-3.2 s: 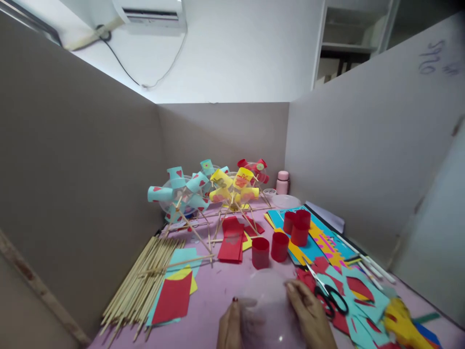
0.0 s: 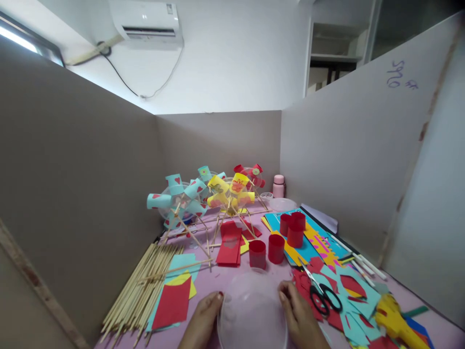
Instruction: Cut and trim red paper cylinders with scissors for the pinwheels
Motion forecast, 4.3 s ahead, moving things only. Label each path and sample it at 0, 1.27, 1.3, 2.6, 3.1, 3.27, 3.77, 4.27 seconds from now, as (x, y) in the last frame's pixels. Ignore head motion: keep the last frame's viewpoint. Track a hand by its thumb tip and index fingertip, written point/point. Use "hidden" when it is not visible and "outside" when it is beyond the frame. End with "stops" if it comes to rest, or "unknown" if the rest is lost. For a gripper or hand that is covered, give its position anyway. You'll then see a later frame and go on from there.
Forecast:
clear round plastic lid: (252, 313) (249, 309) (249, 310) (260, 319) (259, 320) (261, 321) (259, 313) (261, 316)
right hand: (278, 294)/(278, 297) (279, 294)/(278, 302) (279, 294)/(278, 302) (282, 297)/(279, 304) (282, 293)/(279, 300) (283, 290)/(279, 296) (278, 281)/(278, 294) (300, 292)/(300, 302)

